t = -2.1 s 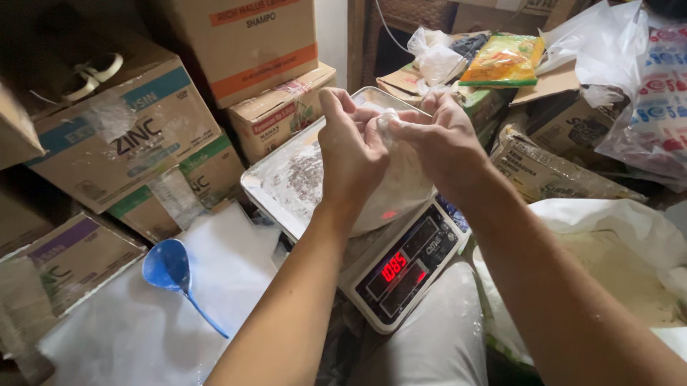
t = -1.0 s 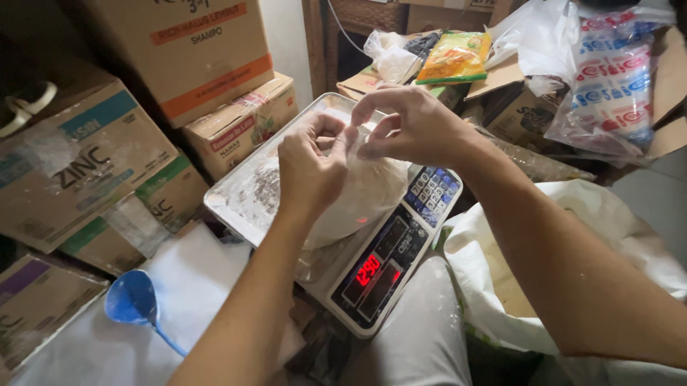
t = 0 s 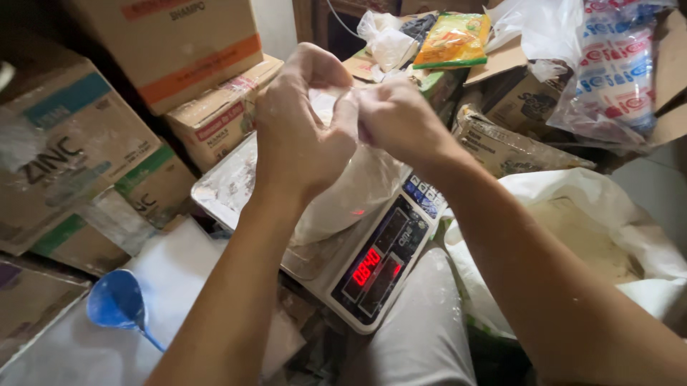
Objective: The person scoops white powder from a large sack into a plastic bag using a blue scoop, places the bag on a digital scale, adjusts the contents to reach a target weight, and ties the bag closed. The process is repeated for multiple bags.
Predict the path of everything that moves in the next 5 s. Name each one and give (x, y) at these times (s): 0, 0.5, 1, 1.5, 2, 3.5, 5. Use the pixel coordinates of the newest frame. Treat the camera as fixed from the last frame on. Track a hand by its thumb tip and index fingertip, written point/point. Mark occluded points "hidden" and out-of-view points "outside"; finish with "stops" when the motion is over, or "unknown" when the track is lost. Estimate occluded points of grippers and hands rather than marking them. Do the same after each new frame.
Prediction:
knotted plastic bag of white powder: (354, 191) (348, 187) (372, 206) (353, 189) (362, 187) (374, 188) outside
left hand: (341, 94)/(337, 82) (361, 111)/(369, 104) (377, 138)/(383, 119) (353, 105)/(354, 118) (387, 118)/(392, 144) (327, 175)/(376, 154) outside
right hand: (356, 93)/(359, 130) (357, 94)/(369, 111) (380, 98)/(370, 135) (364, 177)/(374, 110) (349, 124)/(363, 106) (374, 144)/(407, 156) outside

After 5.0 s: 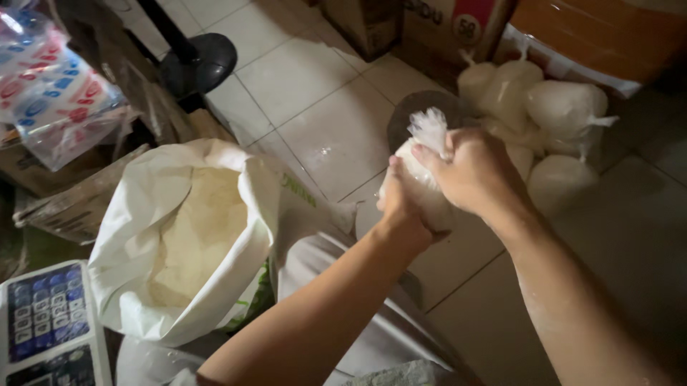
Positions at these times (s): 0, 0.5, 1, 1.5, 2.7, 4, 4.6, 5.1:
knotted plastic bag of white powder: (422, 177) (478, 232) (503, 140) (464, 120) hidden hidden hidden hidden
left hand: (394, 159)/(420, 176) (450, 200)/(441, 216) (477, 122)/(480, 139) (465, 127)/(470, 142) (272, 153)/(282, 141) (135, 374)/(128, 368) outside outside
right hand: (417, 151)/(443, 166) (481, 212)/(484, 218) (525, 99)/(512, 108) (488, 109)/(478, 114) (312, 103)/(315, 101) (173, 348)/(171, 338) (125, 369)/(121, 375) outside

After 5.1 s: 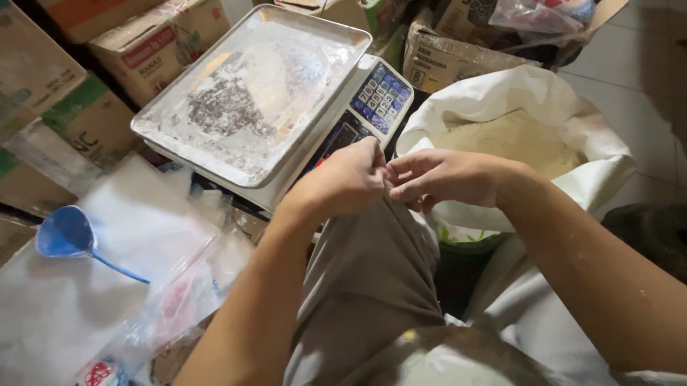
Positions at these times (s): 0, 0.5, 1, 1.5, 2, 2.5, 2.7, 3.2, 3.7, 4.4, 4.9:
blue plastic scoop: (72, 237) (72, 237) (72, 237) outside outside outside (7, 256) (45, 225) (71, 241) stops
clear plastic bag: (134, 231) (134, 231) (134, 231) (134, 231) (134, 231) (111, 230) (104, 194) (192, 135) (253, 92) (333, 73) (418, 48)
left hand: (385, 178)/(379, 170) (355, 206)/(341, 189) (216, 221)/(208, 222) (95, 259)/(38, 261) (76, 281)/(45, 270) (77, 290)/(53, 267) (79, 285)/(64, 261) (101, 264)/(98, 248) (190, 183)/(184, 176) (328, 103)/(323, 122) (306, 94)/(313, 87)
right hand: (394, 193)/(382, 194) (353, 189)/(350, 190) (240, 217)/(241, 218) (140, 243)/(136, 231) (101, 275)/(119, 201) (94, 215)/(114, 222) (85, 170)/(112, 186) (183, 106)/(195, 116) (308, 74)/(283, 78) (359, 73)/(328, 61) (467, 49)/(426, 32)

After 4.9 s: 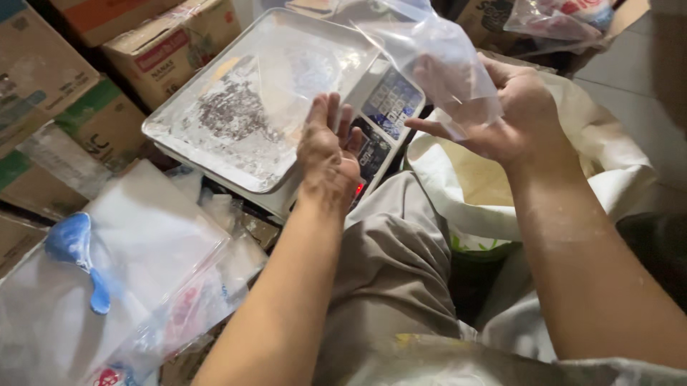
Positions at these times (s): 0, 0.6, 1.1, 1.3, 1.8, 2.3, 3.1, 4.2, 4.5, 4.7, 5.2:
clear plastic bag: (429, 59) (435, 115) (436, 84) (434, 87) (411, 82) (398, 60) (419, 96) (464, 105) (477, 114) (481, 127) (506, 120)
left hand: (317, 103)/(324, 96) (413, 103)/(402, 130) (457, 104)/(426, 108) (443, 76)/(433, 68) outside outside (406, 87)/(412, 86) (447, 107)/(451, 108) (431, 103)/(456, 93) (419, 85)/(438, 95) (490, 133)/(464, 135)
right hand: (482, 62)/(440, 44) (506, 43)/(472, 78) (518, 28)/(474, 65) (498, 53)/(486, 81) (451, 116)/(406, 155) (458, 108)/(448, 118) (456, 112)/(458, 109) (532, 117)/(515, 117) (546, 119)/(534, 115) (550, 128)/(518, 112) (609, 80)/(583, 70)

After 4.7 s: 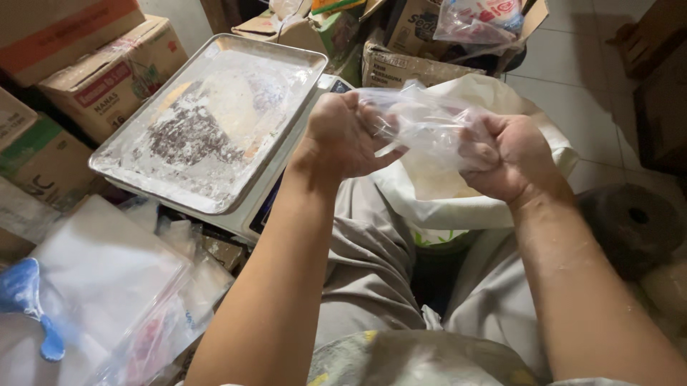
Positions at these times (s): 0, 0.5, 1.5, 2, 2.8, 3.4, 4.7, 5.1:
clear plastic bag: (427, 127) (446, 119) (412, 107) (394, 106) (402, 104) (401, 106) (393, 103) (392, 106)
left hand: (357, 94)/(374, 103) (424, 133)/(405, 137) (370, 102)/(382, 97) (348, 100)/(353, 79) (352, 87)/(355, 78) (351, 91)/(352, 78) (352, 104)/(353, 79) (347, 104)/(350, 76)
right hand: (481, 122)/(451, 111) (520, 75)/(499, 69) (456, 114)/(445, 97) (399, 156)/(387, 180) (444, 188)/(455, 154) (445, 164)/(476, 107) (440, 200)/(441, 177) (443, 193)/(443, 200)

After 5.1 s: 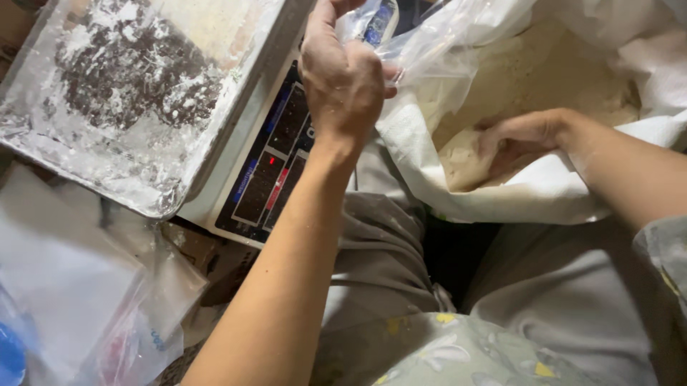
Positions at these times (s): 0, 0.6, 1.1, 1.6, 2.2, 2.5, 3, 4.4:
clear plastic bag: (429, 54) (401, 48) (366, 55) (459, 94) (525, 102) (533, 95) (533, 96) (478, 84)
translucent white scoop: (467, 159) (467, 155) (511, 104) (583, 45) outside outside (591, 36) outside
left hand: (353, 50)/outside (306, 13)/outside (321, 19)/(323, 13) (479, 32)/(463, 56) (584, 9)/outside (544, 42)/outside (519, 64)/outside (425, 92)/(438, 12)
right hand: (477, 161)/(473, 162) (505, 141)/(494, 146) (569, 90)/(555, 95) (673, 18)/(654, 15) (593, 7)/outside (569, 42)/outside (583, 84)/outside outside

